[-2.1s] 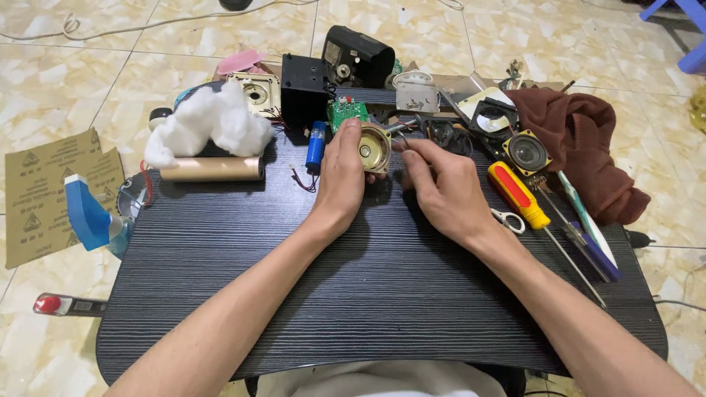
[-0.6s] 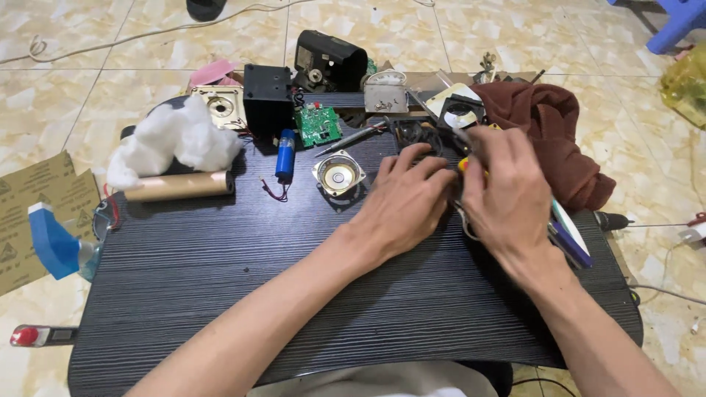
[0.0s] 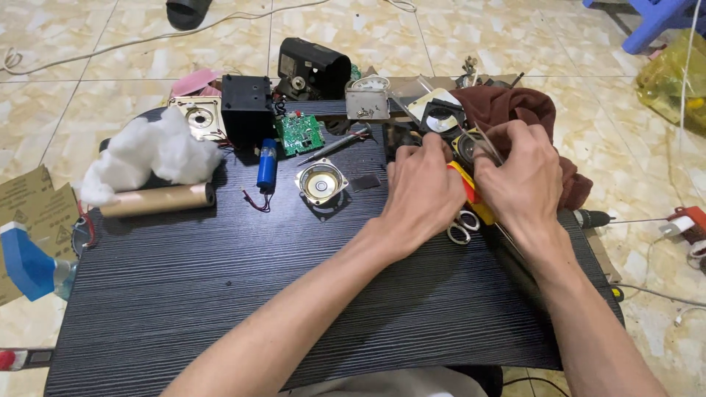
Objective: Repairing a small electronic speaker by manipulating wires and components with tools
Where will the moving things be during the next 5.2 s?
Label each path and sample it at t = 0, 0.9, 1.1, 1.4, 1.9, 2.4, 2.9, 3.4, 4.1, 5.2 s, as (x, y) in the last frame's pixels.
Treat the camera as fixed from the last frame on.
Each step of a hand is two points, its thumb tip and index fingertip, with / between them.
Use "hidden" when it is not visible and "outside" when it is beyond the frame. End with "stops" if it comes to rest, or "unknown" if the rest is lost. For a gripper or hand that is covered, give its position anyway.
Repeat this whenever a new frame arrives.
bunch of speaker parts with black frame and pale plastic sheet: (443, 117) (454, 115) (454, 115) (456, 116) (461, 115) (456, 111) (457, 106) stops
left hand: (449, 179)/(446, 162) (458, 153)/(449, 135) (450, 152)/(444, 137) (439, 147)/(431, 136) (432, 139)/(429, 136) (426, 154)/(424, 139) (437, 150)/(425, 135) (422, 138)/(417, 135) (414, 139)/(419, 143) (394, 138)/(408, 139)
right hand: (482, 154)/(491, 141) (460, 150)/(485, 131) (456, 154)/(487, 130) (458, 151)/(488, 128) (461, 145)/(485, 121) (466, 151)/(485, 119) (475, 151)/(475, 119) (473, 154)/(476, 124) (478, 151)/(481, 122) (476, 160)/(478, 123)

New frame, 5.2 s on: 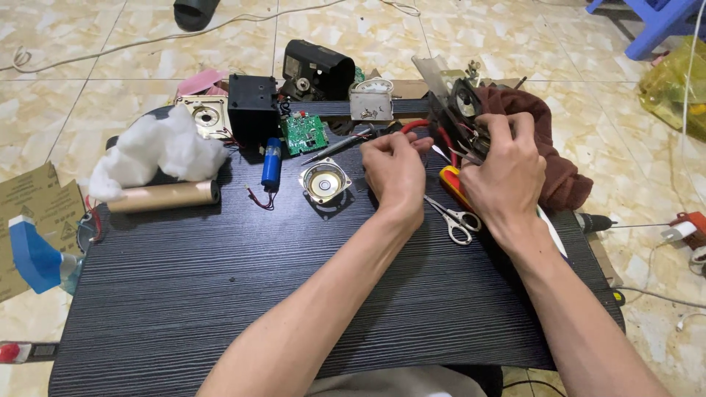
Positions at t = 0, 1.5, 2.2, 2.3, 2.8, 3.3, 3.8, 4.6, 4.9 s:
metal tweezers: hidden hidden hidden hidden hidden (404, 169) (399, 210) (334, 153) (345, 162)
red-handled pliers: (431, 128) (389, 124) (385, 131) (382, 132) (375, 137) (362, 139) (367, 159) (374, 188) (366, 178)
bunch of speaker parts with black frame and pale plastic sheet: (460, 105) (438, 116) stops
left hand: (398, 139)/(411, 141) (351, 144)/(347, 145) (342, 168)/(332, 162) (333, 174)/(325, 160) (346, 181)/(344, 172) (366, 154)/(347, 150) (389, 166)/(385, 167) (323, 143)/(309, 130) (338, 154)/(353, 167)
right hand: (478, 162)/(481, 125) (442, 129)/(470, 122) (397, 144)/(397, 131) (390, 143)/(389, 132) (387, 154)/(388, 140) (368, 160)/(369, 151) (369, 198)/(361, 172) (399, 176)/(393, 168) (395, 165)/(389, 161)

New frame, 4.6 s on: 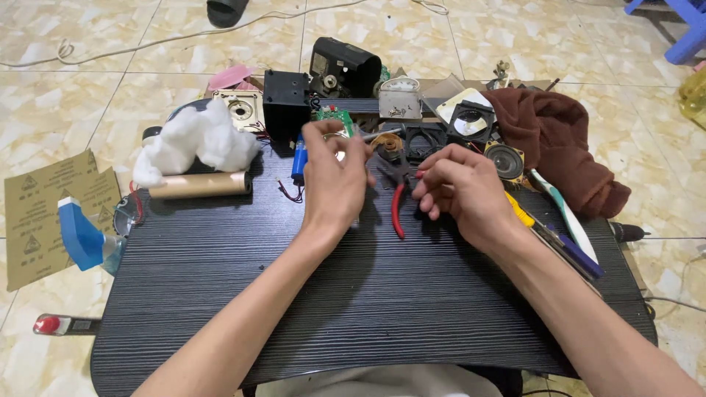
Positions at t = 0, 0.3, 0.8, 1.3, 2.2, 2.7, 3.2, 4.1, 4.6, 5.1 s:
metal tweezers: (364, 149) (374, 158) hidden hidden (381, 157) (381, 161) (383, 161) (377, 154) (383, 157) (379, 140)
red-handled pliers: (400, 185) (394, 175) (395, 173) (385, 168) (400, 156) (394, 157) (401, 168) (436, 164) (426, 158) (408, 148)
left hand: (354, 139)/(340, 126) (368, 151)/(381, 164) (378, 157)/(388, 162) (372, 156)/(381, 156) (382, 165)/(384, 153) (382, 168)/(388, 155) (385, 168)/(389, 172) (380, 160)/(383, 162) (382, 161)/(389, 171) (378, 145)/(393, 147)
right hand: (427, 174)/(420, 166) (424, 163)/(417, 159) (427, 164)/(420, 158) (362, 218)/(386, 166) (406, 160)/(397, 178) (402, 162)/(399, 190) (399, 153)/(397, 190) (444, 138)/(424, 172) (428, 142)/(413, 166) (418, 150)/(405, 170)

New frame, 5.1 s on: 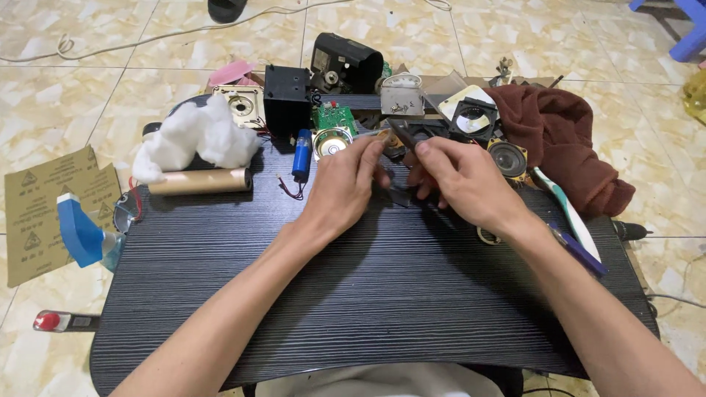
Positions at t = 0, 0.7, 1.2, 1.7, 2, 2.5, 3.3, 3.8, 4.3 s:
metal tweezers: (381, 137) hidden hidden (380, 148) (382, 153) hidden hidden hidden hidden
red-handled pliers: (409, 144) (404, 157) (406, 168) (425, 167) (412, 164) (389, 165) (400, 171) (400, 169) (427, 164)
left hand: (380, 142)/(395, 143) (382, 149)/(396, 163) (377, 150)/(390, 165) (376, 148)/(390, 169) (375, 153)/(389, 172) (376, 161)/(376, 192) (383, 164)/(376, 187) (382, 159)/(378, 180) (377, 156)/(380, 165)
right hand: (420, 147)/(407, 167) (411, 152)/(407, 187) (406, 146)/(397, 185) (424, 145)/(413, 178) (409, 147)/(402, 181) (398, 166)/(407, 198) (400, 157)/(407, 195) (400, 157)/(407, 195) (423, 137)/(412, 167)

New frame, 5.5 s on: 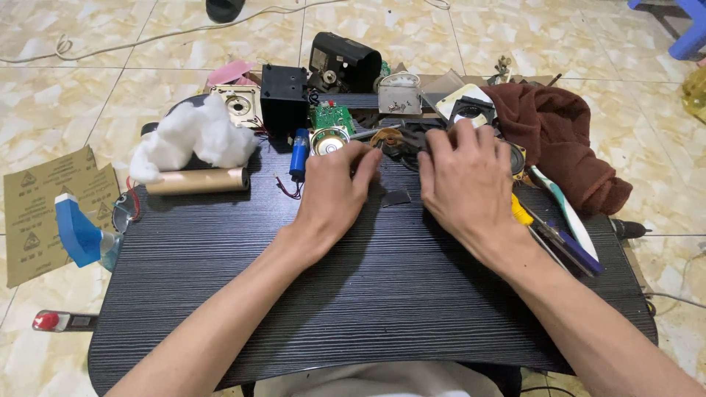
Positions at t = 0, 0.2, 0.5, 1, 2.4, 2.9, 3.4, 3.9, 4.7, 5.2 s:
brass-colored metal speaker frame: (329, 143) (329, 143) (329, 143) (329, 143) (351, 154) (356, 158) (344, 146) (343, 147) (352, 156) (351, 155)
metal tweezers: hidden (376, 147) (366, 190) (371, 153) (415, 152) (427, 150) (431, 163) (410, 156) (400, 152) (410, 166)
left hand: (378, 152)/(380, 158) (375, 140)/(389, 143) (380, 136)/(396, 142) (371, 143)/(379, 139) (360, 175)/(346, 127) (361, 186)/(359, 127) (362, 163)/(332, 124) (361, 168)/(336, 127) (363, 175)/(347, 139) (359, 173)/(343, 137)
right hand: (424, 156)/(431, 141) (449, 148)/(458, 135) (445, 154)/(453, 133) (383, 166)/(384, 155) (414, 168)/(394, 127) (406, 142)/(392, 133) (405, 139)/(386, 138) (383, 140)/(368, 127) (380, 156)/(362, 123) (391, 159)/(376, 149)

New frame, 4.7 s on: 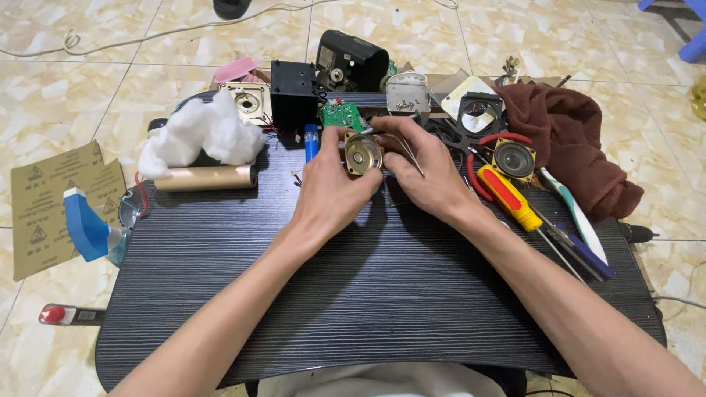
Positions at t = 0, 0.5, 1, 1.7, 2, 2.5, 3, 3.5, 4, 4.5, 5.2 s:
brass-colored metal speaker frame: (361, 156) (359, 154) (373, 158) (368, 161) (370, 159) (372, 159) (372, 158) (371, 158) (369, 156) (369, 156) (378, 166)
metal tweezers: (408, 152) (418, 166) (450, 163) (428, 175) (427, 174) (432, 175) (433, 175) (431, 177) (422, 185) (433, 170) (431, 174)
left hand: (371, 174)/(354, 138) (367, 172)/(350, 136) (367, 151)/(377, 139) (362, 148)/(367, 143) (363, 151)/(369, 145) (367, 146)/(375, 140) (367, 144)/(375, 138) (365, 147)/(375, 141) (362, 144)/(373, 137) (364, 143)/(375, 136) (379, 147)/(372, 151)
right hand: (388, 155)/(369, 122) (399, 158)/(384, 148) (413, 154)/(410, 143) (395, 178)/(396, 164) (396, 176)/(393, 164) (399, 170)/(398, 166) (396, 172)/(396, 166) (401, 170)/(399, 169) (393, 181)/(391, 180) (401, 169)/(400, 163) (398, 176)/(398, 163)

